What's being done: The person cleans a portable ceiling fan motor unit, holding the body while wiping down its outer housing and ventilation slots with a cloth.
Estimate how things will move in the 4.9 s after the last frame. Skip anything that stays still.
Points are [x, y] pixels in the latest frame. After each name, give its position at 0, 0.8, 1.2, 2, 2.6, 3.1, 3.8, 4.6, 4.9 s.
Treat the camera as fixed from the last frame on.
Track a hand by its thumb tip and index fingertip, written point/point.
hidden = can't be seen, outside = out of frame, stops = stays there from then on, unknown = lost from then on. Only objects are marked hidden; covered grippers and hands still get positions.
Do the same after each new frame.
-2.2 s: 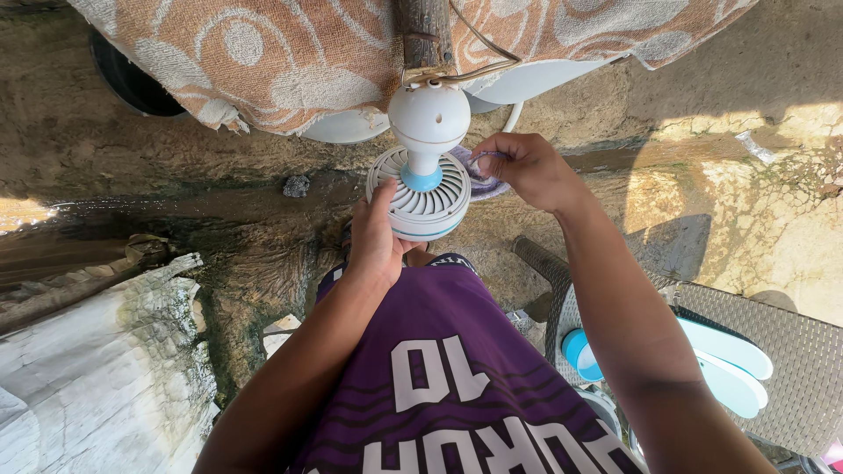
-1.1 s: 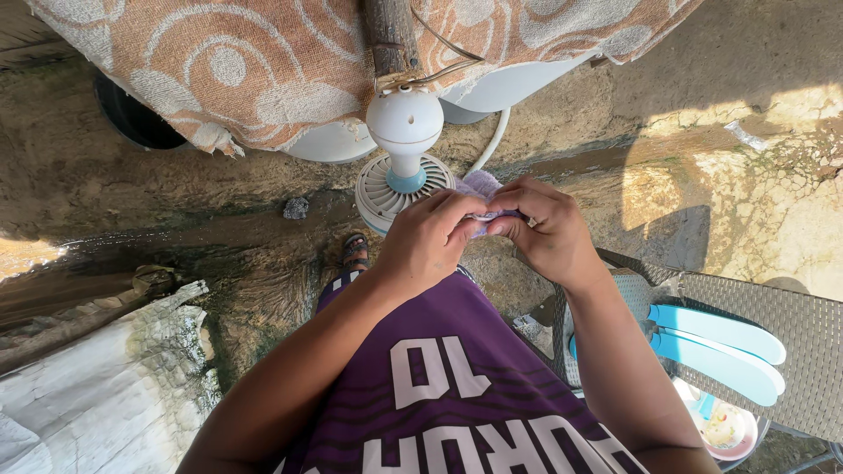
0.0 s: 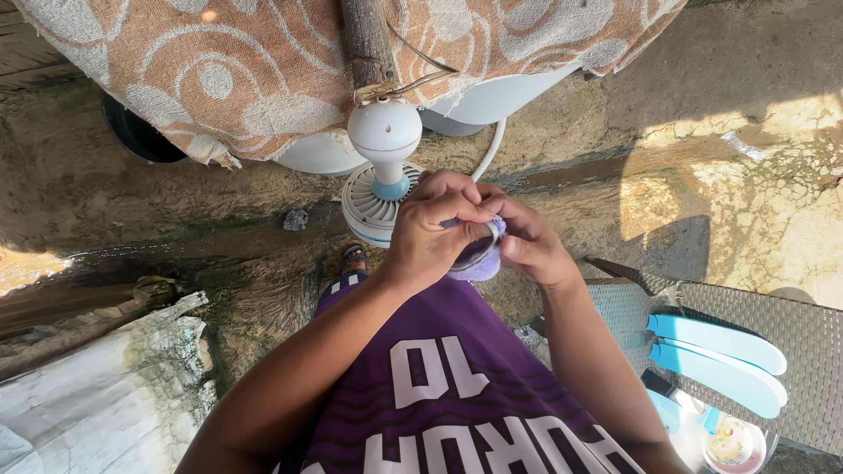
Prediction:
lavender cleaning cloth: [478, 250] [475, 201] [456, 181] [457, 187] [450, 185] [453, 188] [453, 198] [438, 207] [445, 212]
left hand: [493, 228]/[488, 219] [342, 191]/[347, 192] [366, 198]/[391, 200] [375, 200]/[388, 201] [372, 200]/[385, 202] [373, 200]/[385, 201] [369, 197]/[384, 199] [367, 197]/[370, 210] [368, 197]/[372, 208]
right hand: [496, 252]/[473, 221] [455, 189]/[446, 178] [458, 187]/[444, 171] [444, 176]/[434, 171] [440, 174]/[428, 167] [435, 177]/[425, 167] [440, 185]/[444, 180] [436, 208]/[449, 208] [437, 194]/[445, 188]

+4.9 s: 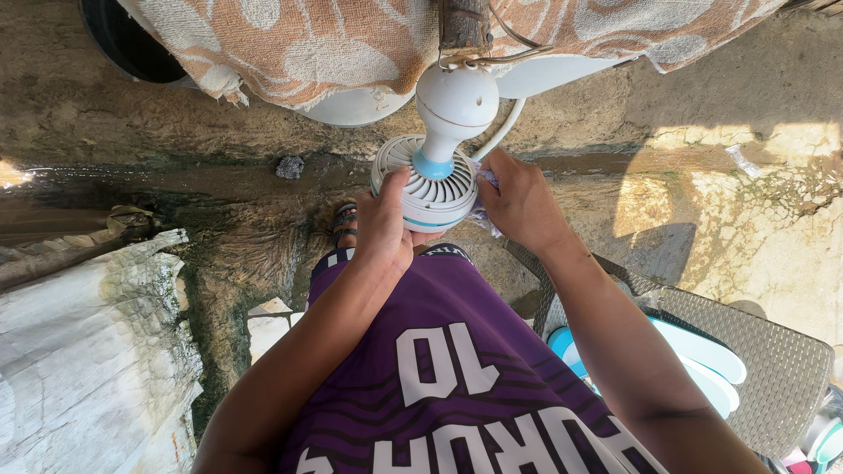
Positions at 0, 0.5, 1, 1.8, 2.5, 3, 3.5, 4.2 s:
lavender cleaning cloth: [485, 200] [483, 207] [480, 177] [491, 198] [473, 215] [483, 184] [488, 202] [498, 221]
left hand: [403, 168]/[398, 179] [403, 168]/[405, 179] [402, 171]/[391, 183] [382, 165]/[398, 165] [397, 171]/[385, 173] [396, 172]/[376, 175] [399, 172]/[380, 175] [397, 174]/[391, 166]
right hand: [480, 179]/[491, 174] [481, 187]/[494, 187] [475, 167]/[483, 158] [480, 173]/[482, 163] [469, 195]/[481, 196] [475, 181]/[483, 181] [473, 171]/[484, 171] [488, 183]/[492, 184]

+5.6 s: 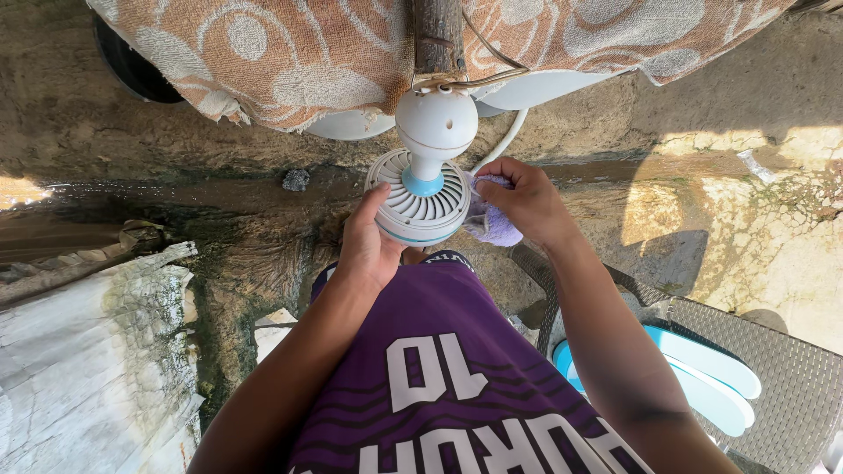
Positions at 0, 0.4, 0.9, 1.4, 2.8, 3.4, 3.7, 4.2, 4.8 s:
lavender cleaning cloth: [490, 215] [481, 176] [475, 175] [471, 174] [469, 222] [467, 229] [466, 224] [458, 247] [478, 205]
left hand: [382, 186]/[396, 178] [388, 185]/[385, 176] [387, 184]/[383, 179] [387, 184]/[381, 183] [380, 186]/[368, 184] [381, 187]/[365, 187] [383, 188]/[365, 184] [383, 183]/[370, 179] [379, 192]/[388, 173]
right hand: [480, 184]/[477, 180] [472, 182]/[472, 177] [465, 170]/[463, 163] [461, 170]/[465, 166] [458, 194]/[467, 194] [457, 200]/[466, 201] [456, 182]/[465, 183] [454, 234]/[454, 230] [474, 194]/[467, 185]

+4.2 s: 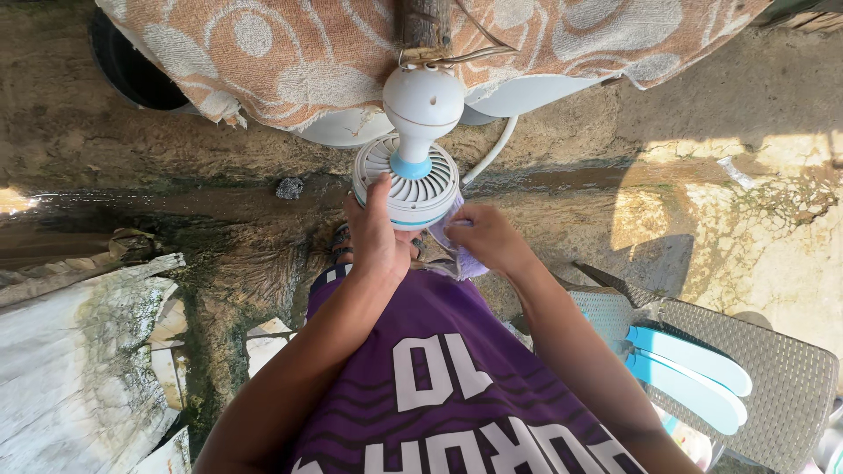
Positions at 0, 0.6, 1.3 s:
lavender cleaning cloth: [457, 241] [475, 197] [474, 192]
left hand: [382, 177]/[369, 176] [378, 185]/[386, 168] [395, 189]/[376, 175]
right hand: [452, 227]/[452, 224] [471, 186]/[464, 179] [466, 189]/[467, 182]

